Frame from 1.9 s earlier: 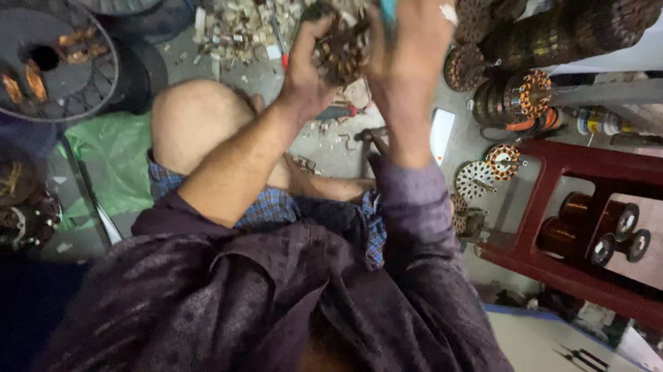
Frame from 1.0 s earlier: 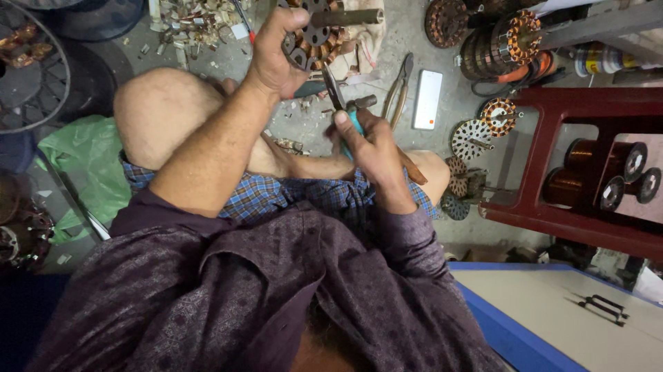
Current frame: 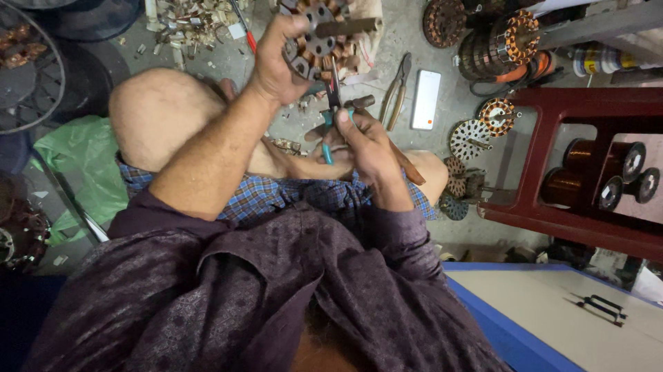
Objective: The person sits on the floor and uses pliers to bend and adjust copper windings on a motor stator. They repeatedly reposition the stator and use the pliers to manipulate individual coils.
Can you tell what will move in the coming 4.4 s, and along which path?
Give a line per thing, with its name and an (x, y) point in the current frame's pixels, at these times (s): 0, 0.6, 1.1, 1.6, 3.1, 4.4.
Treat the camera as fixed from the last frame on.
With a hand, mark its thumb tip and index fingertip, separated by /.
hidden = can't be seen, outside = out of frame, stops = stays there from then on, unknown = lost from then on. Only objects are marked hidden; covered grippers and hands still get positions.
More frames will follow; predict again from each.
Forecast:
motor stator with shaft and copper windings: (317, 39) (321, 42) (322, 44) (320, 45) (275, 2) (304, 31)
teal-handled needle-nose pliers: (334, 110) (338, 108) (335, 116) (335, 107) outside (334, 106)
left hand: (299, 15)/(342, 0) (306, 27)/(346, 19) (296, 22)/(345, 13) (313, 38)/(347, 11) outside (285, 0)/outside
right hand: (346, 113)/(331, 140) (339, 117)/(325, 129) (344, 116)/(326, 130) (327, 119)/(328, 124) outside (327, 117)/(335, 121)

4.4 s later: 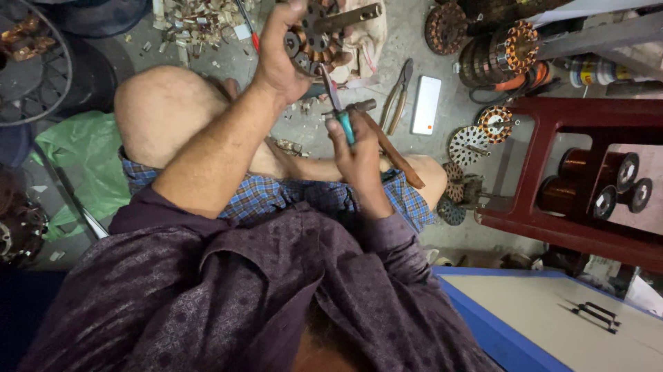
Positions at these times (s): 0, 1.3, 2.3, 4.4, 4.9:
motor stator with shaft and copper windings: (314, 36) (320, 44) (302, 24) (295, 35) (303, 25)
teal-handled needle-nose pliers: (340, 111) (340, 106) outside (358, 80) (342, 118)
left hand: (297, 7)/(333, 4) (314, 22)/(332, 17) outside/(321, 3) outside/(307, 11) outside
right hand: (333, 121)/(340, 125) (326, 118)/(330, 126) outside (354, 94)/(353, 88) unknown

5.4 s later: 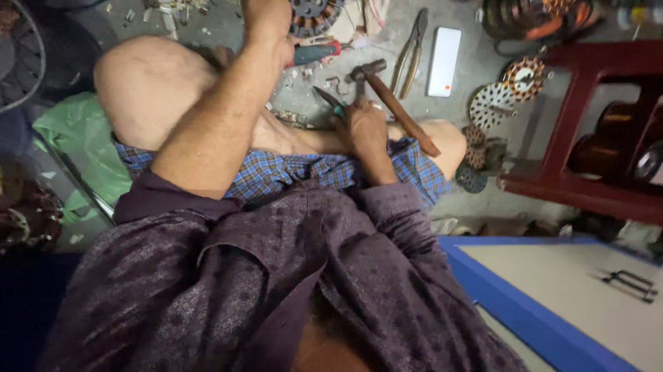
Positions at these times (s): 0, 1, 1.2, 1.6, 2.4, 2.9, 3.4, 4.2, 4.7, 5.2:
motor stator with shaft and copper windings: (313, 10) (337, 20) (337, 16) (342, 19) (346, 32) (348, 32) (324, 16) (326, 13) (340, 28) (335, 27)
long brown-handled metal cutters: (412, 52) (425, 50) (427, 50) (386, 86) (374, 94) (373, 99) (343, 83) (343, 70) (374, 93) (368, 93)
left hand: outside (334, 19)/outside (335, 20)/outside (339, 29)/outside (344, 48)/(353, 20) (348, 52)/(354, 20) (331, 16)/outside outside (350, 33)/(345, 14) (348, 35)/(346, 14)
right hand: (333, 119)/(348, 113) (387, 70)/(407, 66) (406, 57)/(411, 59) (364, 129)/(352, 99) (368, 132)/(362, 97) (365, 125)/(341, 126) (323, 113)/(319, 114) (339, 103)/(326, 84) (383, 119)/(362, 91) (363, 116)/(348, 112)

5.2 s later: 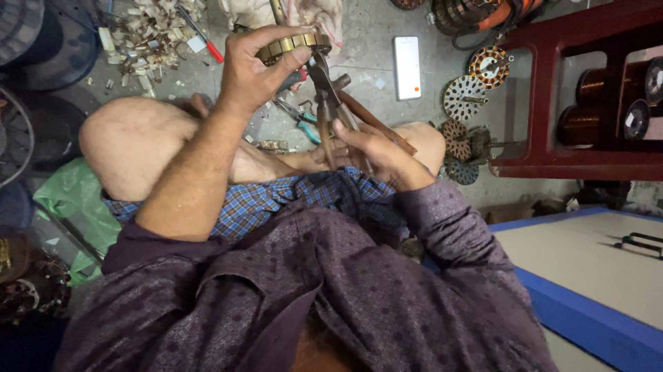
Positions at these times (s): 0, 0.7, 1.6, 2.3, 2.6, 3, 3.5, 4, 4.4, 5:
motor stator with shaft and copper windings: (293, 49) (272, 30) (293, 45) (269, 19) (253, 13) (266, 17) (287, 36) (282, 41) (275, 38) (274, 31)
long brown-handled metal cutters: (330, 105) (297, 72) (330, 97) (301, 70) (280, 53) (295, 73) (318, 88) (322, 98) (297, 81) (300, 73)
left hand: (307, 54)/(302, 35) (235, 4)/(254, 20) (308, 39)/(299, 32) (258, 14)/outside outside outside/(249, 2) (290, 31)/(284, 18) (298, 44)/(290, 24) (264, 16)/(267, 16) (252, 2)/(261, 26)
right hand: (335, 127)/(323, 125) (294, 96)/(295, 93) (333, 124)/(324, 103) (290, 106)/(291, 112) (267, 83)/(279, 87) (295, 104)/(282, 93) (332, 112)/(312, 92) (327, 117)/(321, 103) (283, 103)/(293, 110) (303, 105)/(291, 91)

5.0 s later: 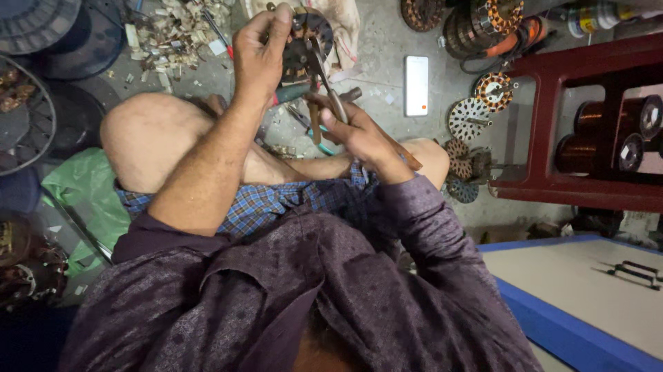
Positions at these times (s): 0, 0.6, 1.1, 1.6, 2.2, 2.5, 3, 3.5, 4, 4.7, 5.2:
motor stator with shaft and copper windings: (300, 43) (309, 52) (317, 54) (289, 32) (300, 37) (307, 50) (308, 48) (301, 46) (299, 29) (306, 44) (310, 48)
long brown-handled metal cutters: (321, 85) (339, 105) (346, 110) (304, 74) (322, 86) (331, 95) (341, 104) (318, 88) (314, 83) (328, 94) (344, 102)
left hand: (284, 15)/(288, 38) (324, 45)/(315, 44) (330, 70)/(325, 42) (262, 13)/(274, 16) (281, 14)/(291, 23) (306, 32)/(306, 26) (320, 49)/(313, 34) (294, 29)/(297, 27) (281, 19)/(287, 4) (291, 23)/(300, 22) (314, 52)/(312, 35)
right hand: (323, 115)/(311, 101) (344, 126)/(333, 114) (341, 135)/(330, 130) (291, 93)/(301, 99) (329, 113)/(315, 93) (343, 117)/(328, 95) (347, 128)/(335, 117) (307, 119)/(313, 120) (296, 107)/(296, 113) (332, 121)/(315, 105) (353, 129)/(339, 117)

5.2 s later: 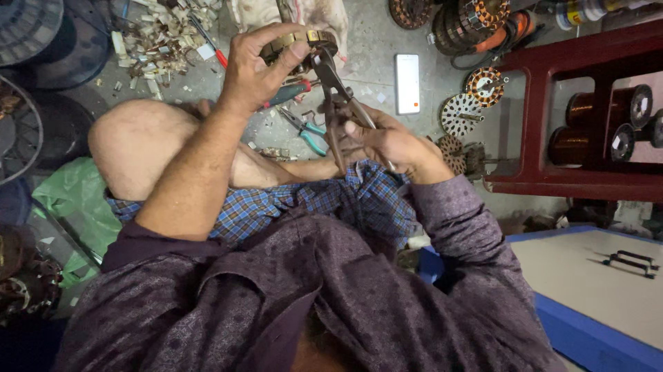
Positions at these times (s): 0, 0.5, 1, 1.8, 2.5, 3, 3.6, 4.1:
motor stator with shaft and copper windings: (300, 48) (295, 45) (284, 31) (298, 48) (305, 52) (303, 42) (270, 34) (290, 48)
long brown-handled metal cutters: (337, 100) (328, 98) (304, 72) (322, 94) (335, 104) (327, 102) (296, 70) (315, 93)
left hand: (305, 51)/(302, 34) (298, 45)/(294, 30) (264, 18)/(271, 13) (288, 27)/(294, 28) (313, 55)/(307, 38) (305, 50)/(300, 30) (234, 10)/(250, 15) (281, 24)/(282, 26)
right hand: (347, 128)/(333, 115) (327, 126)/(320, 126) (290, 100)/(301, 103) (326, 118)/(314, 96) (339, 130)/(334, 114) (317, 134)/(314, 142) (290, 93)/(295, 91) (321, 119)/(308, 102)

